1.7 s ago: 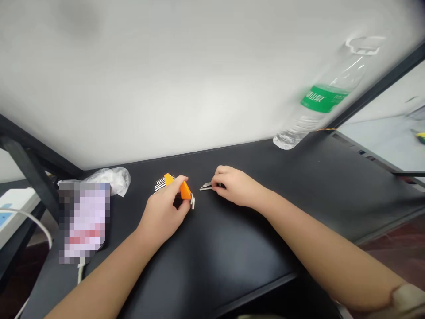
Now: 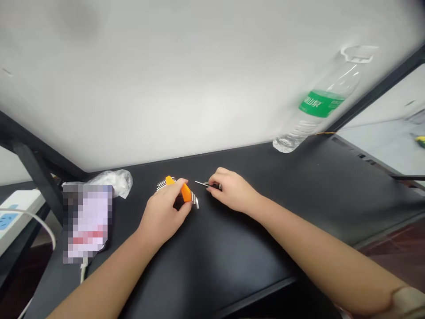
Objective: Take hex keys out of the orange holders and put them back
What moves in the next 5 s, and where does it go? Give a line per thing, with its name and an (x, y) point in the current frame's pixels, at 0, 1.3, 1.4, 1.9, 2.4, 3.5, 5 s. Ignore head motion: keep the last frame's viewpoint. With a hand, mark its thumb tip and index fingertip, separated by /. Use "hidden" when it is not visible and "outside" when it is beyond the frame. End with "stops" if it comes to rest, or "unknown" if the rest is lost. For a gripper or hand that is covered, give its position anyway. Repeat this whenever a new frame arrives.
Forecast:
silver hex key: (211, 186) (202, 194) (201, 194) (201, 193) (195, 195) hidden hidden
thin silver hex key: hidden hidden hidden hidden hidden (208, 191) (193, 194)
left hand: (185, 201)/(188, 185) (187, 202)/(190, 184) (188, 202)/(191, 185) (188, 204)/(192, 188) (189, 202)/(191, 190) (188, 204)/(196, 188) (185, 199)/(188, 188)
right hand: (211, 188)/(211, 187) (216, 200)/(215, 199) (214, 201)/(212, 201) (212, 197)/(211, 198) (194, 200)/(189, 197) (220, 198)/(220, 199) (192, 201)/(185, 192)

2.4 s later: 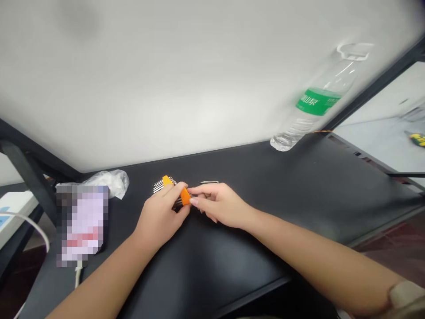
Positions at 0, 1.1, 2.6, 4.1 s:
thin silver hex key: hidden (205, 191) (189, 194) (186, 191)
left hand: (186, 202)/(188, 190) (185, 204)/(193, 188) (182, 199)/(184, 188) (179, 196)/(181, 183)
right hand: (190, 200)/(185, 197) (217, 198)/(217, 199) (188, 201)/(182, 192) (195, 215)/(183, 190)

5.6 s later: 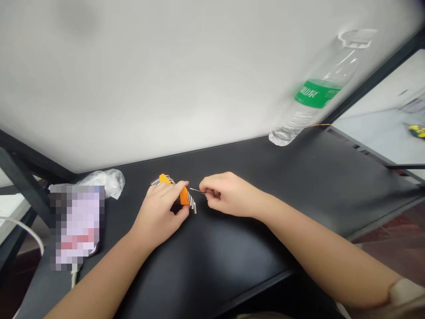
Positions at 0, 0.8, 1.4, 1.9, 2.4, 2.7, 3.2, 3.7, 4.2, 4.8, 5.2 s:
orange hex key holder: (184, 196) (185, 198) (184, 198) (182, 195) (184, 199) (185, 199) (190, 203) (189, 197) (208, 171) (216, 168) (215, 169)
orange hex key holder: (164, 179) (164, 179) (164, 179) (164, 179) (164, 179) (164, 179) (164, 179) (164, 179) (165, 182) (174, 191) (179, 194)
thin silver hex key: (197, 190) (197, 193) (187, 194) hidden hidden hidden hidden hidden hidden hidden hidden
tiny silver hex key: hidden hidden hidden (207, 193) (194, 191) (194, 191) (195, 194) hidden hidden hidden hidden
left hand: (182, 203)/(188, 186) (183, 203)/(190, 188) (182, 202)/(186, 189) (181, 202)/(187, 186) (183, 205)/(190, 187) (183, 205)/(192, 186) (187, 207)/(197, 198) (188, 205)/(197, 185) (166, 188)/(166, 175) (173, 189)/(176, 190) (187, 206)/(184, 187)
right hand: (213, 196)/(210, 199) (212, 197)/(204, 198) (188, 194)/(189, 199) (216, 194)/(215, 194) (208, 199)/(205, 199) (208, 198)/(206, 198) (195, 196)/(197, 194) (185, 203)/(187, 200) (209, 171)/(206, 172) (215, 165)/(223, 171) (211, 167)/(216, 171)

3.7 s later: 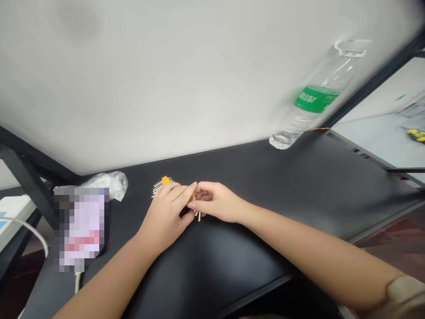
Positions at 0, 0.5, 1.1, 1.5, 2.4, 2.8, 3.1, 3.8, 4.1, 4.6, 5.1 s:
orange hex key holder: (193, 198) (211, 173) (218, 170) stops
orange hex key holder: (165, 181) (168, 184) (178, 193) (182, 196) (185, 199) (184, 200) (185, 199) (183, 195) (184, 195) stops
left hand: (191, 206)/(201, 187) (170, 190)/(169, 177) (177, 191)/(179, 192) (191, 208)/(187, 189) (189, 205)/(187, 194) (187, 206)/(186, 195) (187, 205)/(188, 195) (188, 201)/(183, 186) (187, 195)/(184, 187) stops
right hand: (189, 205)/(191, 202) (212, 174)/(209, 174) (218, 168)/(225, 173) (214, 169)/(219, 173) (193, 199)/(193, 200) (197, 204)/(197, 208) (197, 202)/(197, 202) (197, 201)/(196, 196) (193, 201)/(193, 195) (194, 197)/(198, 186) (192, 197)/(194, 193)

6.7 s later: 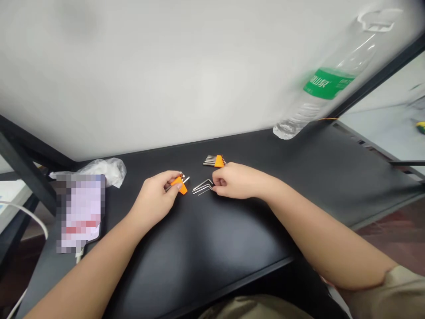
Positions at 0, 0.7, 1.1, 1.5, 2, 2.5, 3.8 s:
orange hex key holder: (180, 185) (180, 186) (180, 186) (180, 185) (182, 183) (178, 183) (188, 191)
medium silver hex key: (186, 180) (186, 180) (186, 180) (186, 180) (189, 179) (200, 174) hidden
left hand: (182, 184)/(183, 176) (183, 184)/(184, 177) (183, 184)/(183, 177) (183, 184)/(185, 176) (184, 182)/(186, 172) (181, 181)/(180, 174) (191, 189)/(188, 181)
right hand: (217, 189)/(224, 190) (221, 189)/(222, 192) (213, 193)/(216, 195) (210, 189)/(205, 181) (204, 185)/(198, 179) (209, 171)/(208, 173) (192, 184)/(192, 187)

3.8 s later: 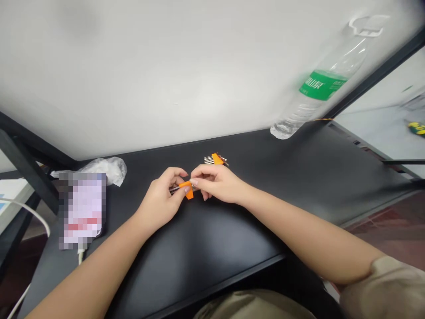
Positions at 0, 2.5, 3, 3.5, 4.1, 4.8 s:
orange hex key holder: (188, 189) (178, 180) (177, 180) stops
left hand: (190, 186)/(187, 179) (180, 177)/(176, 173) (180, 177)/(177, 173) (180, 177)/(178, 174) (181, 177)/(179, 173) (178, 181)/(180, 176)

